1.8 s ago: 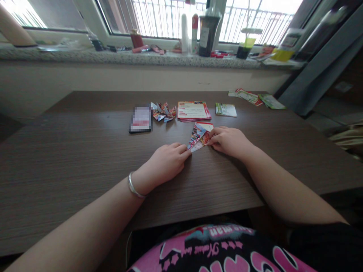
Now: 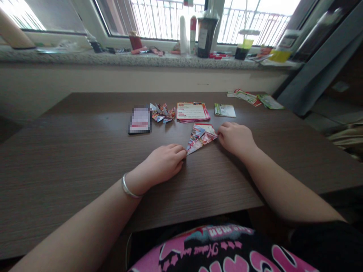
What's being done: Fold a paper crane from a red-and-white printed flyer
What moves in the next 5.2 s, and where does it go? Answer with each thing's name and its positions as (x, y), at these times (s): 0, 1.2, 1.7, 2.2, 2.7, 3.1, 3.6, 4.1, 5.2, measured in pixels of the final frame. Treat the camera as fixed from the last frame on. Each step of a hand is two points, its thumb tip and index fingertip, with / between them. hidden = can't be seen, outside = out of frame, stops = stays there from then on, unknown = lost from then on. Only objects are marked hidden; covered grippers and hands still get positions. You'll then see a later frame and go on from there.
red-and-white printed flyer sheet with creases: (201, 137) (201, 137) (199, 138) (190, 150) (189, 152) (188, 153) (190, 155) (189, 156) (191, 151)
left hand: (183, 161)/(184, 160) (185, 160)/(188, 159) (185, 162)/(187, 162) (185, 167)/(192, 146) (185, 172)/(185, 147) (183, 170)/(184, 147) (183, 167)/(183, 142) (182, 156)/(181, 133) (181, 159)/(192, 155)
right hand: (221, 134)/(220, 135) (210, 138)/(218, 132) (213, 136)/(211, 134) (202, 146)/(197, 142) (200, 145)/(195, 144) (203, 140)/(199, 146) (201, 160)/(195, 146) (201, 162)/(192, 152) (201, 160)/(194, 145)

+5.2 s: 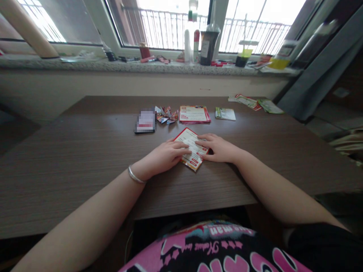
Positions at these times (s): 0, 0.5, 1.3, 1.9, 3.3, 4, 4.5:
red-and-white printed flyer sheet with creases: (191, 149) (190, 149) (188, 146) stops
left hand: (182, 156)/(192, 153) (186, 162)/(196, 160) (190, 165)/(198, 160) (190, 165)/(200, 160) (191, 165)/(195, 147) (189, 165)/(186, 145) (192, 165)/(182, 131)
right hand: (201, 158)/(194, 144) (205, 160)/(200, 152) (201, 148)/(200, 147) (203, 142)/(203, 141) (203, 140)/(202, 141) (202, 143)/(201, 137) (199, 140)/(202, 136)

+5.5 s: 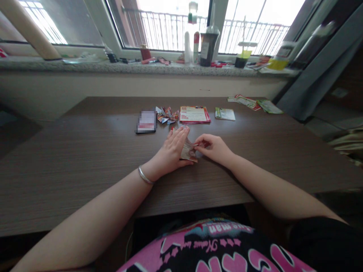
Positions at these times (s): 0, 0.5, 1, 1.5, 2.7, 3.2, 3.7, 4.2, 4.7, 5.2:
red-and-white printed flyer sheet with creases: (189, 149) (188, 147) (187, 144) (189, 143) (190, 139) (191, 138) (191, 138) (191, 142) stops
left hand: (194, 164)/(190, 129) (191, 155)/(192, 132) (188, 146)/(187, 145) (190, 147)/(190, 141) (190, 146)/(189, 145) (188, 144)/(186, 143) (186, 143)/(184, 143) (185, 146)/(184, 148) (187, 148)/(188, 150) (189, 150)/(189, 152)
right hand: (195, 148)/(195, 146) (194, 149)/(195, 147) (195, 151)/(193, 144) (196, 145)/(195, 146) (197, 145)/(195, 145) (199, 142)/(198, 143) (200, 142)/(200, 142) (201, 146)/(199, 148) (197, 148)/(194, 150) (196, 149)/(192, 151)

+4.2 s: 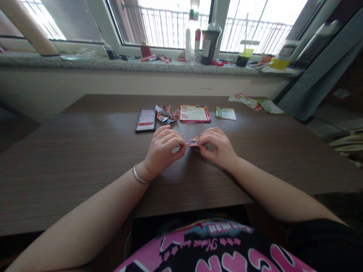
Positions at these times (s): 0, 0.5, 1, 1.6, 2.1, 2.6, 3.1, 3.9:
left hand: (185, 145)/(184, 148) (188, 148)/(188, 150) (189, 149)/(189, 152) (189, 149)/(187, 153) (189, 149)/(187, 152) (185, 146)/(183, 146) (179, 142)/(179, 141) (177, 140)/(181, 141)
right hand: (202, 145)/(200, 147) (197, 147)/(194, 149) (196, 149)/(193, 151) (198, 145)/(196, 148) (198, 145)/(196, 147) (202, 142)/(202, 144) (203, 143)/(203, 145) (203, 140)/(199, 136)

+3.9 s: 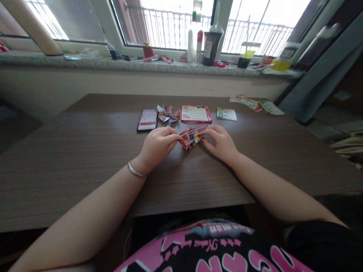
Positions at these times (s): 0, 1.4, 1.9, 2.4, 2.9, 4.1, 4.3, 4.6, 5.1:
red-and-white printed flyer sheet with creases: (192, 137) (191, 136) (189, 139) (189, 141) (188, 141) stops
left hand: (179, 139)/(182, 140) (179, 143)/(184, 144) (183, 148)/(187, 145) (184, 152)/(185, 151) (189, 159)/(194, 158) (186, 167)/(194, 157) (186, 167)/(195, 156) (187, 167)/(196, 156) (189, 168)/(196, 157)
right hand: (204, 140)/(200, 136) (200, 145)/(197, 146) (199, 151)/(196, 153) (198, 151)/(196, 152) (199, 148)/(197, 148) (200, 145)/(199, 145) (201, 148)/(199, 148) (200, 146)/(199, 147) (199, 144)/(198, 145)

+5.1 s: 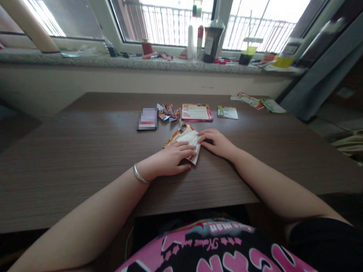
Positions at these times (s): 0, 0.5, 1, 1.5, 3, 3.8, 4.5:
left hand: (191, 167)/(198, 156) (190, 168)/(199, 156) (191, 169)/(200, 155) (194, 167)/(199, 153) (194, 167)/(198, 150) (194, 166)/(197, 146) (192, 156)/(186, 125)
right hand: (201, 143)/(199, 144) (202, 140)/(203, 140) (202, 139)/(203, 140) (202, 138)/(201, 139) (199, 142)/(200, 125) (200, 141)/(202, 140) (200, 141)/(199, 136)

